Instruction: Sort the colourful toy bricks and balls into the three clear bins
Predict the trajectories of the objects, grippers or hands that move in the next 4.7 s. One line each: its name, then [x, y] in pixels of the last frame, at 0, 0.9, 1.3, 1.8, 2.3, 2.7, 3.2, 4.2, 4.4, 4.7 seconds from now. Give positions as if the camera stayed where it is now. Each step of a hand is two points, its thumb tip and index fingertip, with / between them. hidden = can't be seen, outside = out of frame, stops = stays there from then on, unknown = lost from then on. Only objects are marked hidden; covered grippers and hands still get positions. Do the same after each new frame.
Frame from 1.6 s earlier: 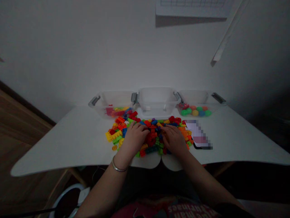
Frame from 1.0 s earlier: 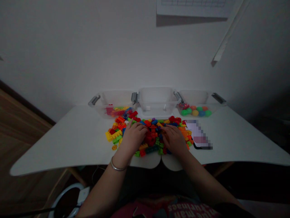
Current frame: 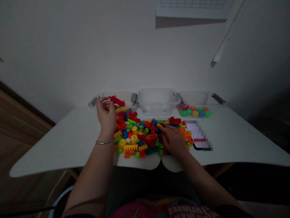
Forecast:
long red toy brick: [117, 101] [126, 106] hidden hidden hidden hidden hidden hidden hidden hidden
long orange toy brick: [153, 131] [153, 131] [153, 131] [153, 131] [154, 130] [151, 125] [128, 104] [116, 105] [116, 108] [116, 109]
left hand: [113, 102]/[108, 99] [126, 108]/[126, 107] [133, 113]/[133, 104] [154, 137]/[155, 134] [154, 139]/[154, 136] [150, 132]/[150, 129] [126, 111]/[126, 108] [112, 107]/[113, 106] [112, 107]/[114, 106] [119, 109]/[117, 101]

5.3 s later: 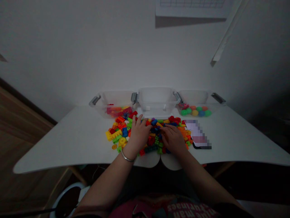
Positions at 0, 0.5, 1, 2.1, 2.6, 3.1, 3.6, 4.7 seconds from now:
long blue toy brick: hidden hidden hidden [155, 129] [153, 124] [151, 123] [152, 125] [153, 120]
left hand: [149, 130]/[151, 128] [148, 129]/[150, 127] [148, 129]/[152, 125] [154, 133]/[155, 127] [151, 126]/[151, 120] [149, 126]/[149, 120] [148, 128]/[151, 122] [150, 129]/[150, 120]
right hand: [163, 134]/[159, 129] [163, 134]/[159, 129] [163, 134]/[159, 129] [162, 134]/[158, 129] [162, 133]/[158, 127] [158, 128]/[154, 120] [155, 128]/[150, 123] [152, 123]/[150, 123]

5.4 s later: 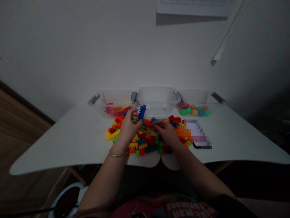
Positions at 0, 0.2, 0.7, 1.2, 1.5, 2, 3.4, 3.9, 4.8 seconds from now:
long blue toy brick: [142, 112] [121, 100] [116, 106] [115, 110] stops
left hand: [141, 120]/[138, 110] [122, 109]/[118, 101] [111, 103]/[113, 102] [113, 107]/[110, 98] [112, 115]/[107, 106] unknown
right hand: [153, 126]/[153, 125] [154, 129]/[152, 127] [156, 130]/[151, 127] [155, 130]/[151, 127] [155, 129]/[150, 126] [155, 128]/[151, 128] [183, 104]/[182, 100] [173, 122]/[171, 121] [172, 121]/[170, 120]

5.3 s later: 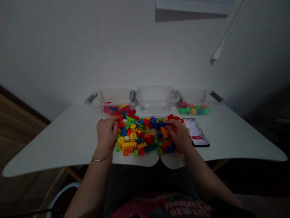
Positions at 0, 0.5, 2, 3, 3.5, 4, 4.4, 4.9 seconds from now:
long blue toy brick: [160, 125] [152, 132] [123, 101] [123, 107] stops
left hand: [116, 123]/[119, 119] [148, 135]/[149, 128] [121, 102]/[121, 100] [128, 122]/[127, 113] [140, 138]/[139, 126] [137, 135]/[136, 124] [128, 133]/[120, 124] [134, 134]/[126, 124]
right hand: [167, 125]/[164, 123] [160, 134]/[157, 132] [164, 134]/[161, 131] [164, 134]/[161, 131] [165, 133]/[162, 130] [166, 132]/[163, 131] [155, 156]/[154, 138] [153, 152]/[149, 137]

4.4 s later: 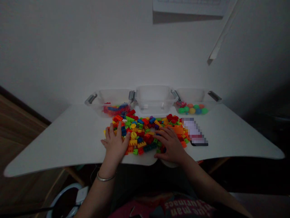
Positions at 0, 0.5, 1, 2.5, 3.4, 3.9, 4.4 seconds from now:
long red toy brick: [174, 119] [174, 119] [174, 119] [174, 118] [174, 117] [174, 117] [171, 112]
left hand: [127, 132]/[120, 123] [134, 133]/[125, 123] [135, 132]/[128, 124] [138, 136]/[138, 127] [139, 137]/[141, 131] [140, 137]/[141, 131] [139, 135]/[141, 128]
right hand: [154, 154]/[153, 137] [152, 150]/[148, 136] [151, 145]/[149, 133] [175, 119]/[176, 114] [174, 119]/[175, 117] [174, 119]/[175, 115] [176, 111]/[174, 112]

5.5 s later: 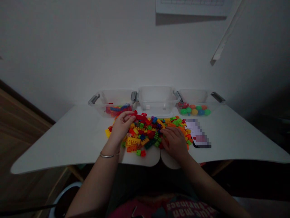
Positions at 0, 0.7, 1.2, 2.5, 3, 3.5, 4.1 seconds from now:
long red toy brick: [142, 119] [116, 97] hidden hidden hidden hidden hidden
large orange toy piece: [182, 130] [182, 130] [182, 130] [174, 130] [174, 128] [175, 127] [179, 122]
left hand: [137, 116]/[134, 114] [117, 100]/[118, 96] [120, 103]/[119, 105] [138, 135]/[136, 125] [137, 136]/[134, 125] [135, 135]/[133, 125] [133, 135]/[133, 126]
right hand: [163, 137]/[159, 132] [162, 136]/[158, 133] [163, 137]/[159, 134] [173, 131]/[173, 124] [171, 130]/[172, 123] [171, 129]/[172, 121] [179, 119]/[180, 115]

